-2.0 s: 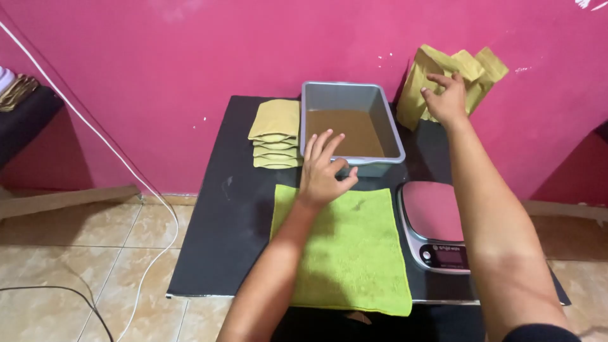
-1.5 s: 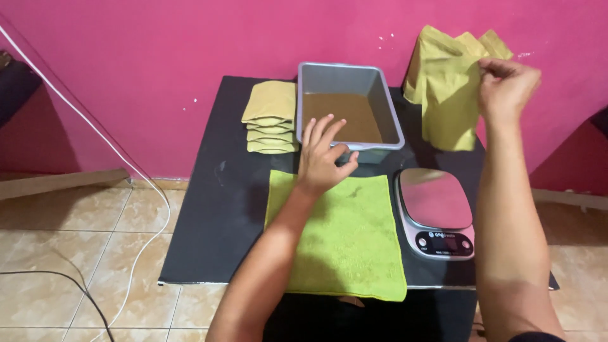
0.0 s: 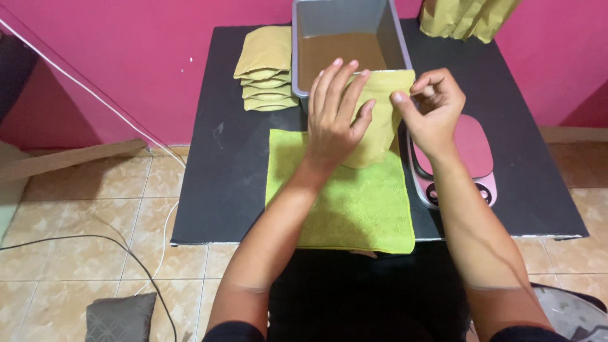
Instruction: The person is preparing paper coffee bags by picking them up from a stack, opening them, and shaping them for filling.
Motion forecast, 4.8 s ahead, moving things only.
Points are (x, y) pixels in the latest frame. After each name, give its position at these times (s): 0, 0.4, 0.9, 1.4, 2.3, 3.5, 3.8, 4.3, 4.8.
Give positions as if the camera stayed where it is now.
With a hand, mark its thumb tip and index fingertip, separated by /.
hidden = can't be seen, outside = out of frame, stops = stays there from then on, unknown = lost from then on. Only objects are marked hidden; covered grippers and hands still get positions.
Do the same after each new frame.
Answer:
yellow-brown paper pouch: (378, 116) (380, 120) (382, 121) (376, 131) (383, 132) (377, 127) (383, 128) (370, 79) (348, 87)
left hand: (370, 96)/(366, 74) (373, 99)/(371, 75) (374, 98)/(374, 76) (357, 99)/(364, 91) (368, 105)/(371, 96) (378, 68)/(383, 73) (379, 68)/(382, 71) (344, 6)/(349, 5) (347, 41)/(340, 36)
right hand: (397, 91)/(416, 91) (405, 95)/(417, 97) (412, 95)/(420, 98) (401, 117)/(410, 116) (380, 98)/(375, 98) (407, 132)/(344, 97) (396, 135)/(351, 107) (356, 119)/(354, 100) (339, 127)/(361, 96)

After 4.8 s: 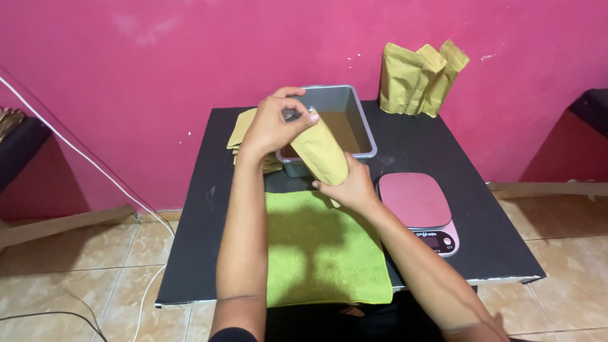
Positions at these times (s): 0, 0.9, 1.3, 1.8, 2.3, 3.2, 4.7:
yellow-brown paper pouch: (320, 154) (336, 118) (340, 104) (333, 90) (329, 86) (353, 93) (326, 117)
left hand: (315, 122)/(310, 118) (292, 86)/(289, 93) (279, 93)/(271, 95) (260, 94)/(259, 104) (272, 103)/(269, 114) (286, 115)/(278, 124) (323, 132)/(331, 108)
right hand: (315, 186)/(332, 160) (354, 148)/(374, 118) (353, 106)/(371, 89) (336, 77)/(360, 63) (332, 65)/(358, 58) (352, 61)/(379, 63) (335, 125)/(336, 107)

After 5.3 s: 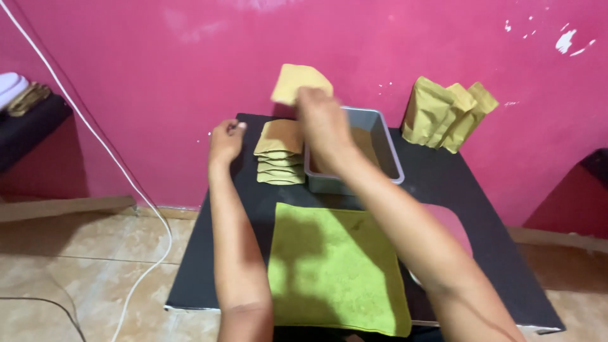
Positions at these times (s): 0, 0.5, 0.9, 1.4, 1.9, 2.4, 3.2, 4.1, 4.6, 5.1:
yellow-brown paper pouch: (300, 85) (275, 136) (279, 133) (298, 129) stops
yellow-brown paper pouch: (427, 111) (427, 111) (427, 111) (427, 111) (422, 114) (436, 131) (366, 182) (354, 189) (361, 196) (365, 191)
left hand: (245, 124)/(239, 123) (262, 129)/(264, 134) (279, 128)/(273, 133) (254, 119)/(253, 122) (250, 103)/(250, 104) (318, 98)/(317, 83) (352, 167)/(360, 154) (345, 164)/(347, 159) (356, 177)/(354, 171) (359, 181)/(364, 172)
right hand: (305, 102)/(304, 103) (267, 162)/(268, 156) (274, 169)/(285, 159) (360, 95)/(368, 81) (445, 102)/(435, 100) (470, 97)/(469, 99) (379, 164)/(381, 168) (362, 163)/(363, 166) (367, 170)/(368, 174) (376, 154)/(379, 161)

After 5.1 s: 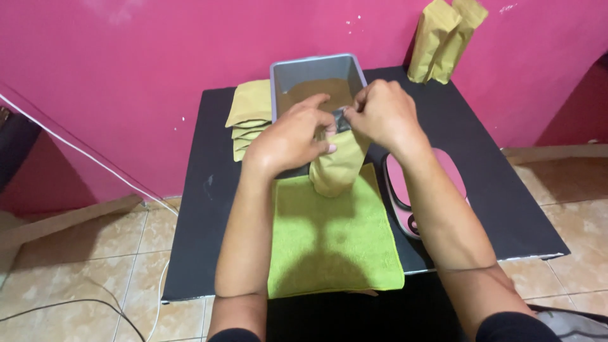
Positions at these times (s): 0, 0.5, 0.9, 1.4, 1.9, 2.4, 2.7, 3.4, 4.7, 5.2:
yellow-brown paper pouch: (339, 158) (328, 125) (308, 117) (285, 96) (295, 95) (335, 66) (352, 79) (343, 81) (364, 81) (361, 83)
left hand: (328, 149)/(333, 138) (304, 86)/(297, 87) (272, 72)/(266, 74) (251, 57)/(246, 56) (259, 56)/(253, 57) (286, 67)/(288, 66) (286, 71)/(278, 61) (282, 76)/(276, 67) stops
right hand: (347, 112)/(353, 119) (334, 136)/(306, 97) (333, 148)/(289, 132) (326, 155)/(289, 140) (331, 150)/(308, 135) (378, 69)/(364, 75) (378, 66)/(389, 74) (368, 67)/(380, 68) (395, 57)/(403, 59) (390, 59)/(400, 60)

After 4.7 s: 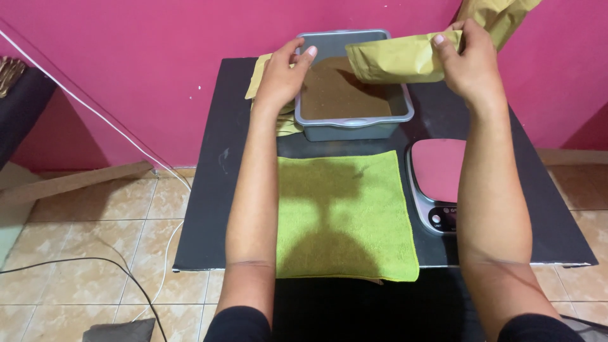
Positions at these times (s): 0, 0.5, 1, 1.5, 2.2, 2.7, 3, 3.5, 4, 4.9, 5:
yellow-brown paper pouch: (402, 59) (399, 60) (397, 62) (397, 62) (396, 60) (397, 61) (383, 71) (380, 65) (353, 55) (376, 65) (378, 66)
left hand: (313, 48)/(303, 38) (312, 49)/(303, 40) (313, 50)/(302, 41) (312, 49)/(301, 39) (313, 51)/(302, 41) (317, 54)/(306, 43) (346, 75)/(347, 37) (345, 60)/(347, 57) (326, 54)/(328, 40) (266, 69)/(247, 70) (267, 71)/(248, 71)
right hand: (439, 34)/(446, 38) (433, 37)/(443, 39) (424, 41)/(437, 39) (420, 43)/(439, 44) (423, 41)/(440, 46) (424, 43)/(442, 43) (405, 52)/(423, 51) (372, 96)/(402, 44) (384, 68)/(380, 58) (406, 61)/(406, 75) (407, 60)/(410, 77)

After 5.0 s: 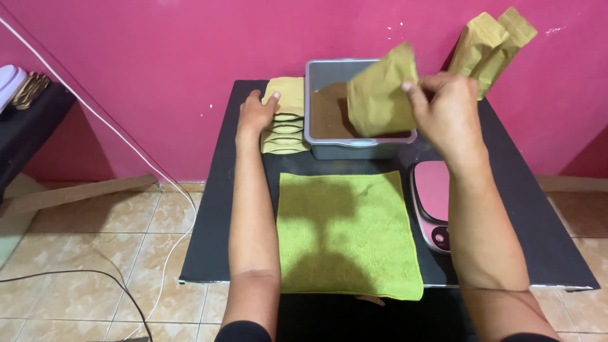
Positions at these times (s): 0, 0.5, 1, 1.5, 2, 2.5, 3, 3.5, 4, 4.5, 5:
yellow-brown paper pouch: (383, 93) (375, 92) (328, 60) (278, 92) stops
yellow-brown paper pouch: (477, 46) (477, 46) (477, 46) (477, 46) (477, 46) (470, 52) (473, 46) (397, 122) (379, 115) (379, 126) (377, 155)
left hand: (277, 94)/(259, 94) (279, 95)/(256, 92) (260, 94)/(247, 100) (248, 90)/(253, 102) (252, 98)/(259, 108) (234, 80)/(235, 89) (273, 52)/(269, 42) (377, 90)/(380, 54) (370, 87)/(376, 58) (370, 101)/(371, 81) (360, 135)/(363, 126)
right hand: (410, 89)/(413, 104) (407, 87)/(410, 103) (368, 80)/(368, 81) (287, 111)/(288, 115) (326, 56)/(343, 35) (469, 54)/(480, 35) (513, 26)/(497, 10) (437, 97)/(421, 92) (415, 100)/(394, 96) (414, 114)/(391, 110) (409, 130)/(395, 132)

